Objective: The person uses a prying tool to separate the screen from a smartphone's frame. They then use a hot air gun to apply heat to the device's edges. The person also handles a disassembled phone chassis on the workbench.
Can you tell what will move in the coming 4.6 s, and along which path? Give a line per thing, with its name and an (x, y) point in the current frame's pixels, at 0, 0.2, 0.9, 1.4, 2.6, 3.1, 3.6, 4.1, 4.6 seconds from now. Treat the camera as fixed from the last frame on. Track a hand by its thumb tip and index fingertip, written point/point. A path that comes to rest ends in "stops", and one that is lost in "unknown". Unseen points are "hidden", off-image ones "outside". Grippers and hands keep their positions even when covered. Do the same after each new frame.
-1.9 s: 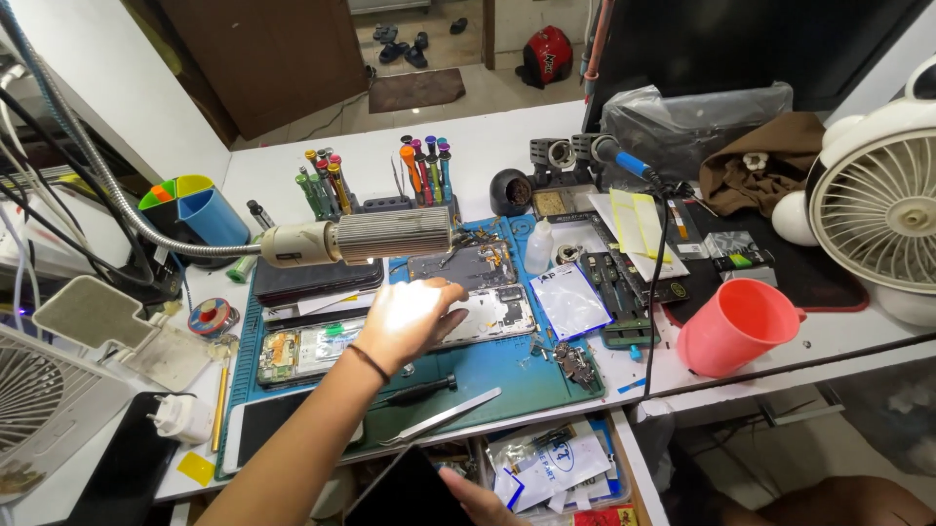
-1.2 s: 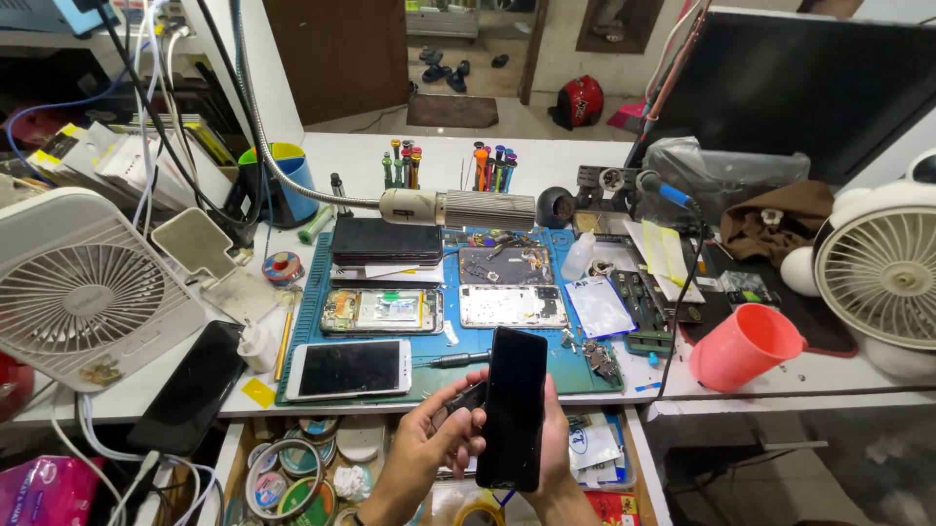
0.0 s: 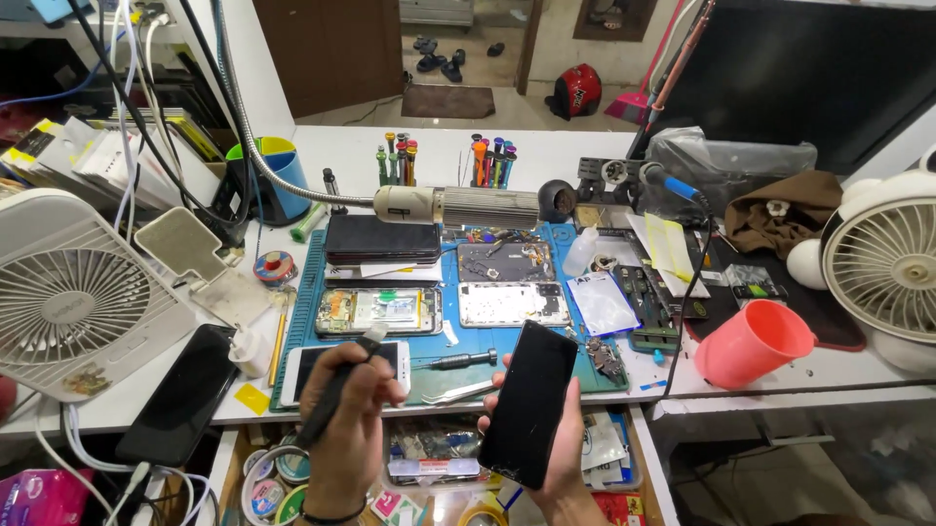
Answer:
black smartphone with cracked screen: (528, 405) (532, 402) (521, 408) (519, 410) (522, 410) (535, 403) (541, 404) (549, 399) (540, 401)
black-handled prying tool: (336, 389) (372, 396) (436, 446) (440, 444) (443, 445) (441, 451) (446, 457) (448, 460) (437, 439)
left hand: (367, 373)/(366, 357) (397, 367)/(392, 318) (472, 419)/(474, 395) (476, 419)/(477, 391) (481, 417)/(486, 393) (482, 421)/(488, 406) (489, 424)/(493, 410) (495, 425)/(500, 410) (477, 420)/(486, 410)
right hand: (574, 373)/(505, 358) (579, 371)/(508, 356) (568, 378)/(499, 363) (568, 380)/(494, 366) (572, 380)/(495, 367) (578, 375)/(514, 356) (587, 378)/(521, 357) (598, 385)/(522, 362) (591, 376)/(518, 358)

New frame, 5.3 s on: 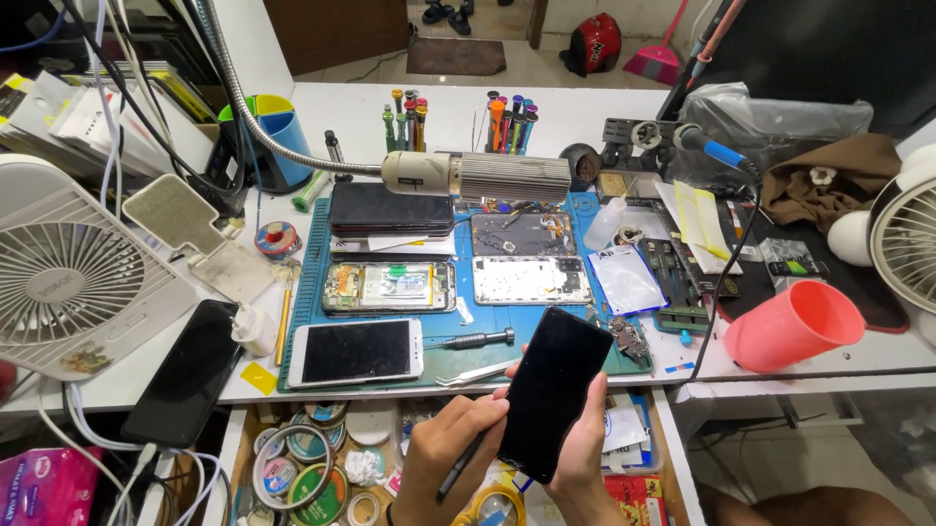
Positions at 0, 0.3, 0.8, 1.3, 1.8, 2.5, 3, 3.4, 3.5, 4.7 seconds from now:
black smartphone with cracked screen: (554, 394) (555, 395) (549, 398) (547, 397) (557, 401) (542, 399) (548, 399) (572, 413) (572, 414) (570, 398)
black-handled prying tool: (462, 459) (462, 460) (449, 432) (462, 449) (464, 454) (447, 424) (450, 428) (439, 433) (439, 433) (481, 420)
left hand: (506, 420)/(509, 409) (505, 412)/(506, 406) (495, 406)/(498, 391) (501, 416)/(507, 403) (508, 416)/(508, 398) (489, 403)/(489, 390) (482, 410)/(484, 383) (472, 408)/(471, 382) (473, 407)/(469, 381) (524, 408)/(515, 381)
right hand: (605, 369)/(526, 348) (605, 376)/(527, 350) (606, 372)/(524, 354) (598, 369)/(521, 352) (612, 388)/(529, 361) (599, 368)/(518, 352) (591, 363)/(525, 347) (584, 371)/(558, 366) (585, 372)/(558, 373) (634, 374)/(549, 352)

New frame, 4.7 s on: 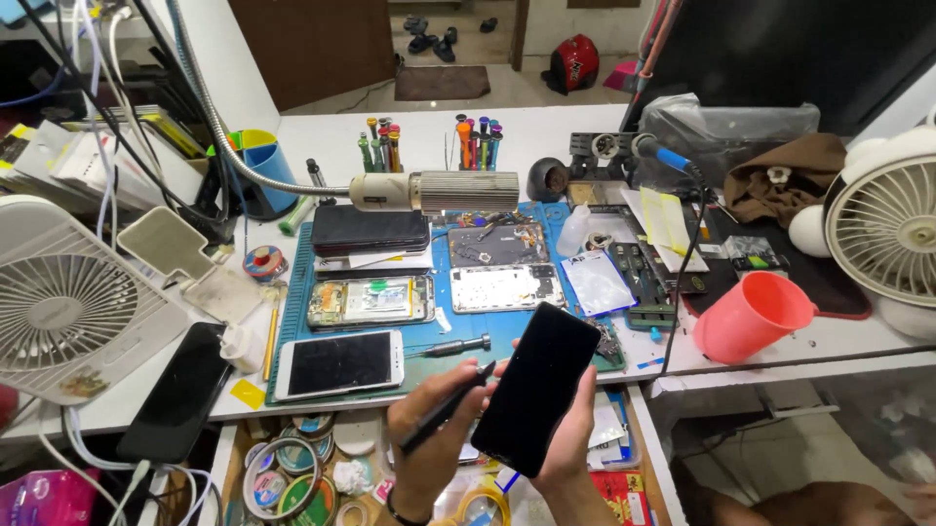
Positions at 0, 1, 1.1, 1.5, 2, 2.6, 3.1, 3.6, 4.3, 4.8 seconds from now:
black smartphone with cracked screen: (535, 389) (520, 404) (521, 403) (516, 401) (503, 411) (473, 439) (471, 456) (474, 464) (477, 476) (477, 476)
black-handled prying tool: (445, 409) (448, 437) (436, 433) (425, 407) (376, 390) (368, 413) (351, 406) (347, 404) (349, 407) (356, 406)
left hand: (484, 397)/(475, 371) (483, 397)/(482, 393) (473, 395)/(473, 385) (463, 389)/(463, 381) (420, 375)/(409, 349) (420, 396)/(417, 375) (401, 399)/(405, 386) (396, 399)/(402, 397) (396, 406)/(400, 410) (397, 403)/(399, 412)
right hand: (593, 362)/(514, 346) (568, 387)/(490, 366) (570, 386)/(487, 367) (566, 368)/(483, 364) (545, 366)/(461, 380) (498, 390)/(422, 437) (486, 401)/(424, 466) (485, 413)/(444, 469) (485, 424)/(448, 476) (481, 420)/(449, 506)

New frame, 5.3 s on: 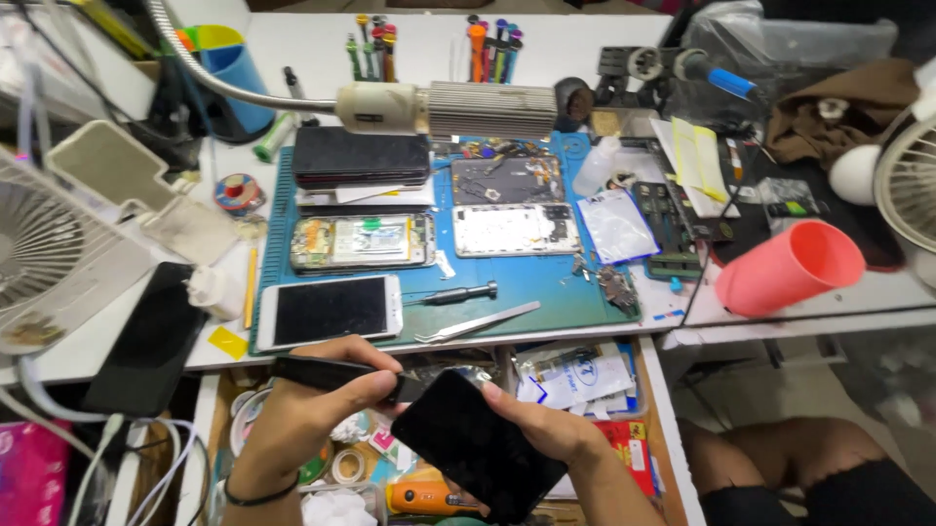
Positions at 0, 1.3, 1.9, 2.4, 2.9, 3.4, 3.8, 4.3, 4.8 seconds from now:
black smartphone with cracked screen: (478, 446) (506, 369) (512, 372) (489, 382) (499, 381) (520, 383) (577, 365) (596, 351) (549, 342)
black-handled prying tool: (342, 377) (416, 392) (432, 417) (404, 402) (405, 379) (355, 382) (366, 374) (373, 377) (416, 374)
left hand: (396, 376)/(396, 378) (463, 353)/(462, 333) (474, 363)/(475, 347) (446, 353)/(443, 334) (448, 347)/(450, 332) (392, 353)/(392, 333) (397, 345)/(400, 325) (404, 345)/(408, 327) (458, 358)/(457, 326)
right hand: (488, 384)/(450, 436) (563, 334)/(479, 321) (568, 348)/(480, 331) (542, 348)/(457, 336) (551, 341)/(466, 336) (542, 332)/(488, 341) (582, 332)/(569, 332) (590, 351)/(593, 353) (611, 313)/(528, 298)

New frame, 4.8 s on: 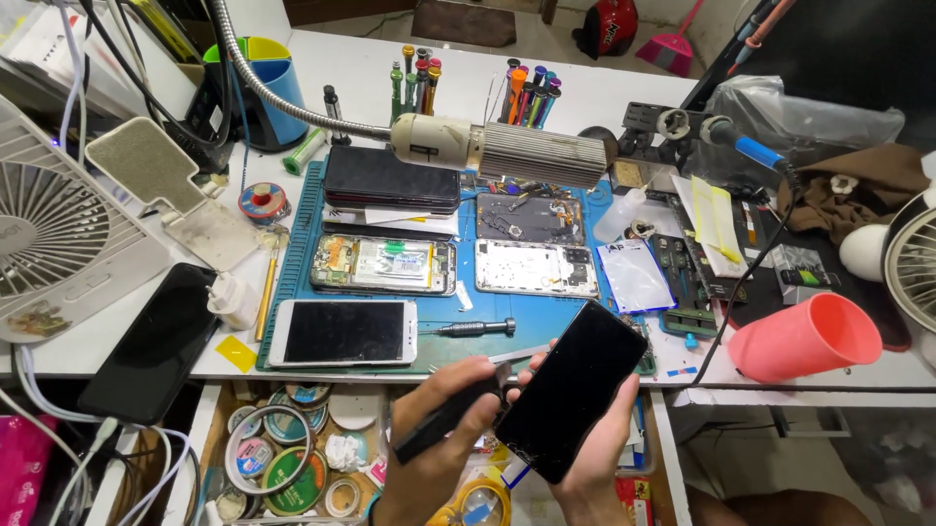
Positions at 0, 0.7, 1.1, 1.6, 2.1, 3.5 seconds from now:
black smartphone with cracked screen: (572, 392) (575, 397) (560, 397) (528, 416) (530, 508) (553, 422)
black-handled prying tool: (446, 415) (470, 442) (452, 417) (462, 470) (502, 517) (454, 384)
left hand: (492, 403)/(491, 369) (519, 409)/(526, 392) (506, 400)/(509, 381) (523, 447)/(482, 436) (509, 466)/(486, 490) (472, 367)/(490, 363)
right hand: (637, 368)/(554, 344) (639, 380)/(547, 355) (629, 380)/(538, 352) (592, 362)/(483, 387) (563, 401)/(463, 410) (589, 385)/(533, 357)

